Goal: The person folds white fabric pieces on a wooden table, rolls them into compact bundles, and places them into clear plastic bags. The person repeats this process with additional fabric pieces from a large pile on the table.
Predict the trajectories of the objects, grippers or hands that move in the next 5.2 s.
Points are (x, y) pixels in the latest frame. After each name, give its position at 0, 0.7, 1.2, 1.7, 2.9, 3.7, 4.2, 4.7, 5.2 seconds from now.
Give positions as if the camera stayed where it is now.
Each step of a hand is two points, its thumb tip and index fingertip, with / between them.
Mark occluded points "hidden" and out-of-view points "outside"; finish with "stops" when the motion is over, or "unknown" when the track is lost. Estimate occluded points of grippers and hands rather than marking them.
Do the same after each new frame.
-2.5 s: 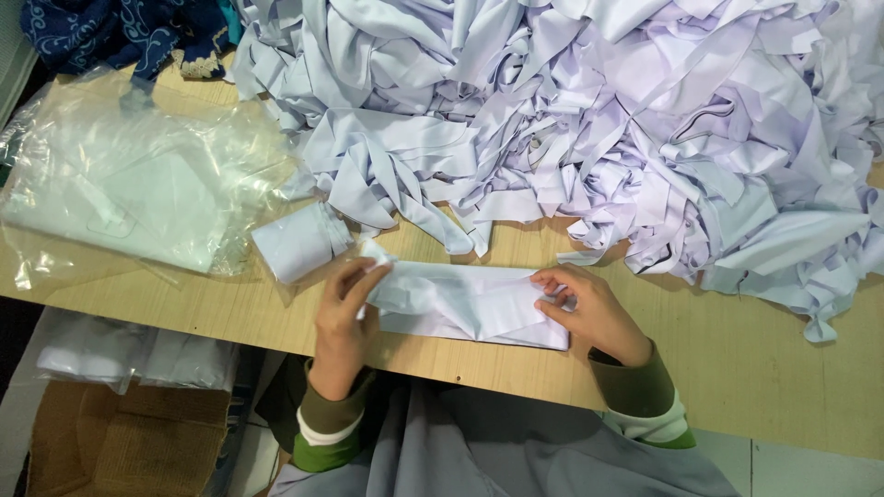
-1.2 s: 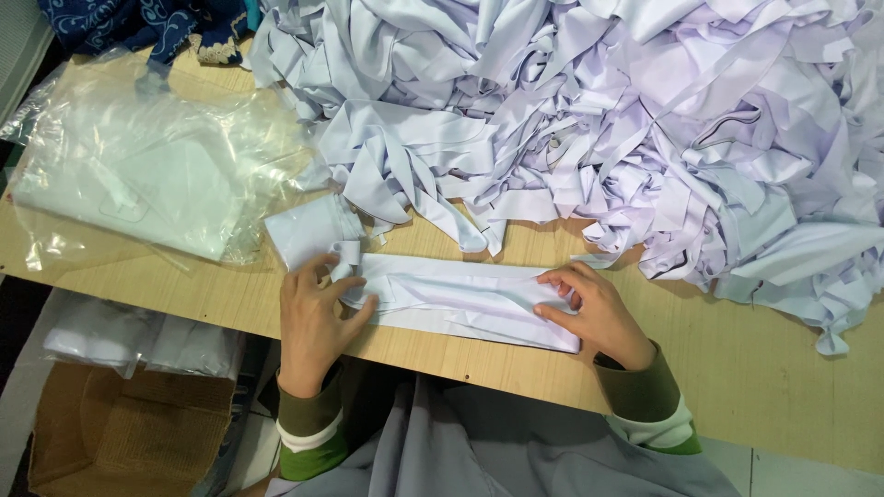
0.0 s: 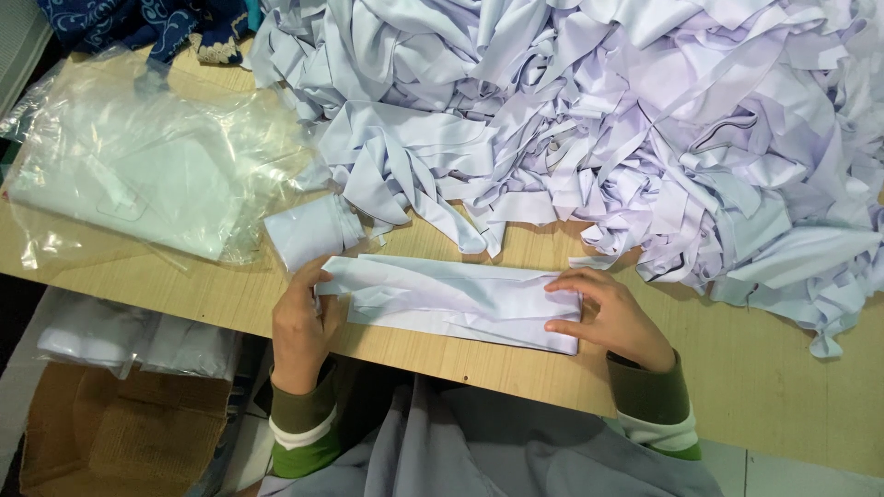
white fabric strip: (449, 293) (441, 293) (444, 296) (442, 295) (451, 295) (458, 298) (486, 284) (474, 288) (468, 294)
left hand: (323, 291)/(325, 282) (308, 289)/(319, 298) (328, 277)/(318, 308) (300, 289)/(308, 304) (361, 280)/(367, 285) (437, 309)/(437, 284) (367, 304)/(376, 284) (352, 282)/(342, 271) (357, 301)/(364, 286)
right hand: (549, 326)/(547, 290) (562, 295)/(552, 289) (569, 301)/(566, 283) (572, 303)/(568, 287) (561, 294)/(570, 263) (550, 310)/(536, 299) (626, 291)/(627, 282) (618, 301)/(629, 292) (603, 294)/(608, 296)

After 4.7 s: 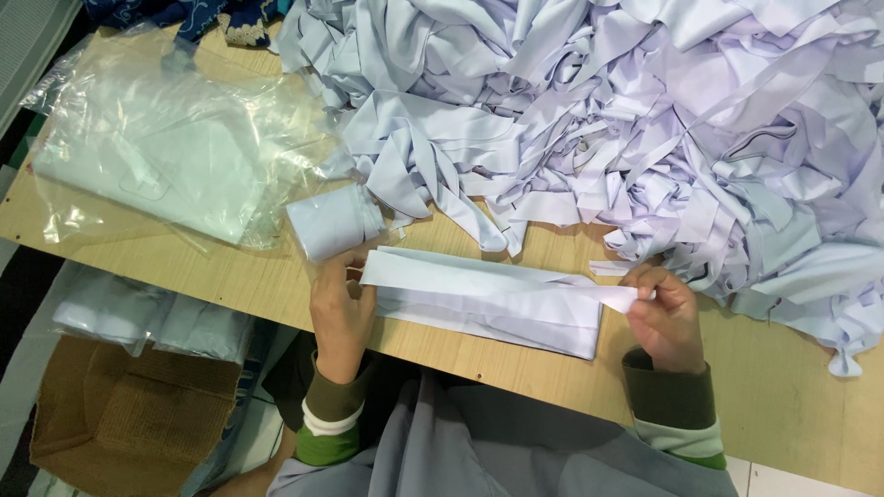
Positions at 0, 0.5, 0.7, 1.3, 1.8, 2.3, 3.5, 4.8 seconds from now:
long white fabric strip: (546, 207) (546, 207) (546, 207) (546, 207) (546, 207) (546, 207) (546, 208) (557, 278)
left hand: (368, 273)/(359, 261) (372, 293)/(380, 277) (371, 296)/(384, 277) (379, 300)/(384, 276) (387, 286)/(386, 277) (385, 286)/(385, 277) (515, 228)/(523, 193) (381, 221)/(396, 207)
right hand: (636, 307)/(647, 299) (621, 299)/(626, 302) (641, 297)/(642, 310) (651, 292)/(644, 310) (615, 300)/(602, 299) (576, 288)/(576, 265) (559, 294)/(557, 251) (755, 325)/(739, 316)

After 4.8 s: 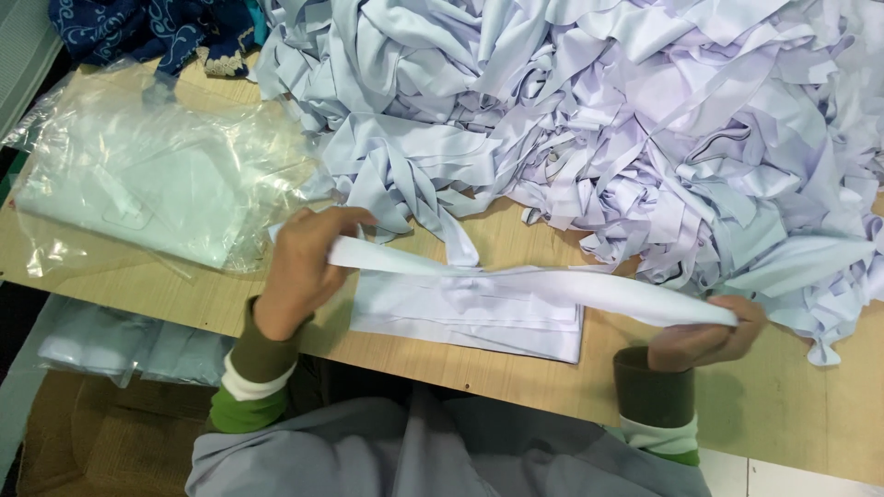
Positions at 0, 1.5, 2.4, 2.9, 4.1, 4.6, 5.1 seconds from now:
long white fabric strip: (532, 282) (526, 270) (480, 282) (491, 282) (504, 305) (510, 306) (541, 305)
left hand: (359, 236)/(373, 222) (394, 282)/(413, 281) (360, 280)/(371, 276) (347, 276)/(362, 269) (384, 286)/(359, 270) (378, 284)/(354, 275) (378, 283)/(355, 278)
right hand: (728, 318)/(712, 310) (640, 268)/(632, 260) (580, 277)/(577, 261) (627, 273)/(631, 266) (655, 304)/(653, 310) (662, 297)/(656, 286) (733, 283)/(729, 283)

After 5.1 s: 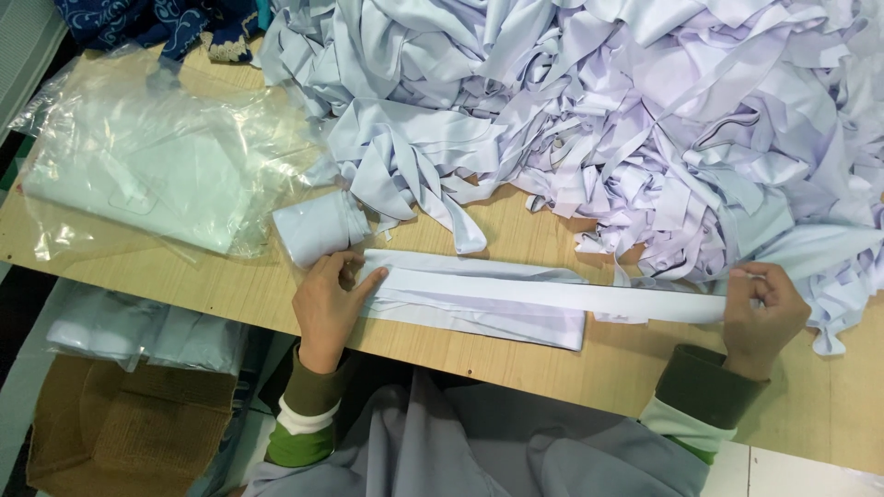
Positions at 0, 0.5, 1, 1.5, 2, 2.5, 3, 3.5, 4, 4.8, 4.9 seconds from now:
long white fabric strip: (546, 294) (503, 293) (510, 296) (515, 296) (489, 300) (476, 288) (446, 281) (451, 290) (450, 289) stops
small white fabric scrap: hidden hidden hidden hidden (532, 256) (532, 256) (532, 256) (532, 256) (569, 227) (537, 225) (537, 225)
left hand: (383, 271)/(360, 266) (379, 265)/(359, 265) (376, 264)/(355, 266) (380, 273)/(366, 270) (470, 319)/(492, 281) (390, 270)/(389, 262) (308, 256)/(279, 235) (349, 275)/(347, 251) (333, 263)/(331, 258) (466, 304)/(488, 283) (463, 306)/(484, 286)
right hand: (740, 274)/(736, 274) (597, 269)/(597, 254) (632, 293)/(645, 277) (629, 297)/(643, 281) (514, 316)/(507, 291) (575, 305)/(576, 291) (578, 306)/(580, 291) (549, 284)/(544, 267) (588, 214)/(584, 202) (499, 291)/(476, 272) (485, 306)/(473, 286)

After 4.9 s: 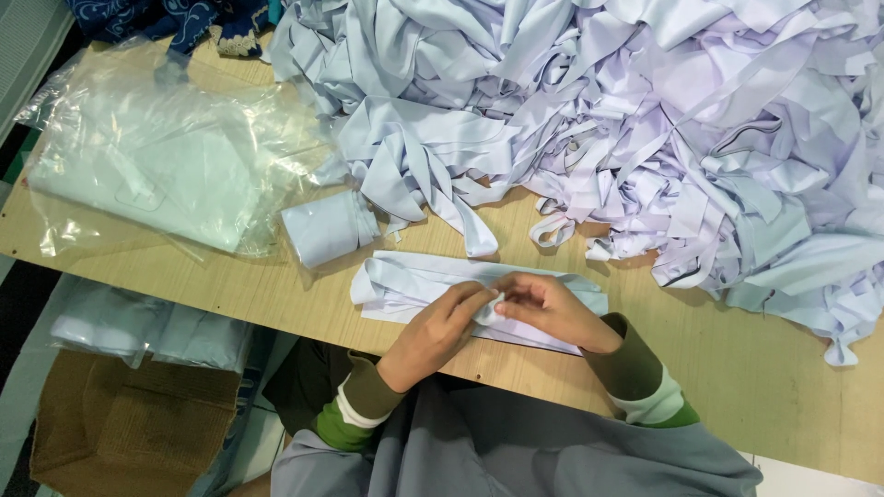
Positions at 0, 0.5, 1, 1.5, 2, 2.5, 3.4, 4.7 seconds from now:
long white fabric strip: (456, 287) (490, 296) (508, 267) (509, 258) (515, 252) (513, 273) (493, 297) (485, 288)
left hand: (473, 309)/(496, 289) (398, 291)/(401, 265) (391, 303)/(392, 286) (373, 281)/(370, 263) (382, 292)/(377, 255) (369, 284)/(372, 284) (360, 282)/(367, 271) (372, 281)/(381, 255)
right hand: (495, 310)/(483, 289) (586, 292)/(585, 231) (617, 250)/(625, 246) (625, 258)/(639, 243) (647, 251)/(660, 242) (660, 273)/(652, 277) (628, 310)/(623, 316) (627, 292)/(620, 287)

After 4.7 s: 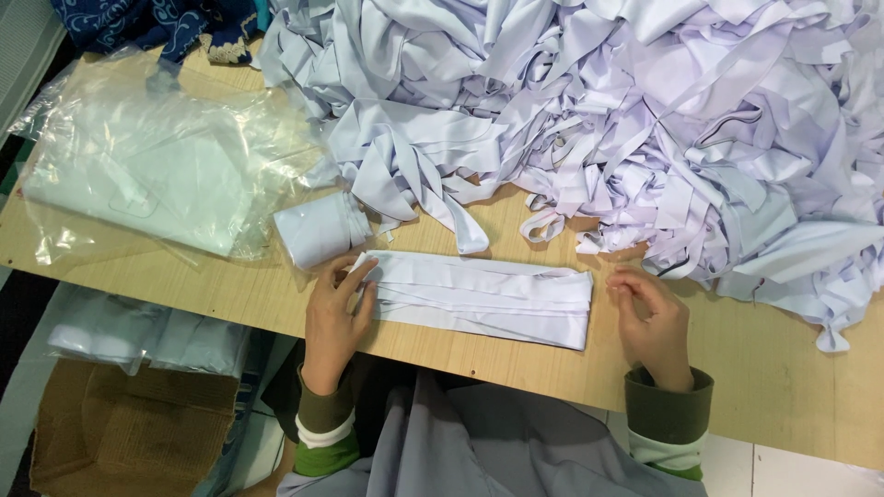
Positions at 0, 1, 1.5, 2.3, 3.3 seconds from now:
long white fabric strip: (479, 286) (484, 283) (497, 283) (467, 285) (486, 288)
left hand: (367, 282)/(375, 257) (354, 272)/(343, 252) (371, 276)/(370, 264) (370, 277)/(372, 259) (485, 302)/(486, 273)
right hand: (620, 286)/(613, 281) (603, 284)/(615, 271) (633, 284)/(649, 269) (515, 299)/(520, 278) (528, 274)/(525, 261)

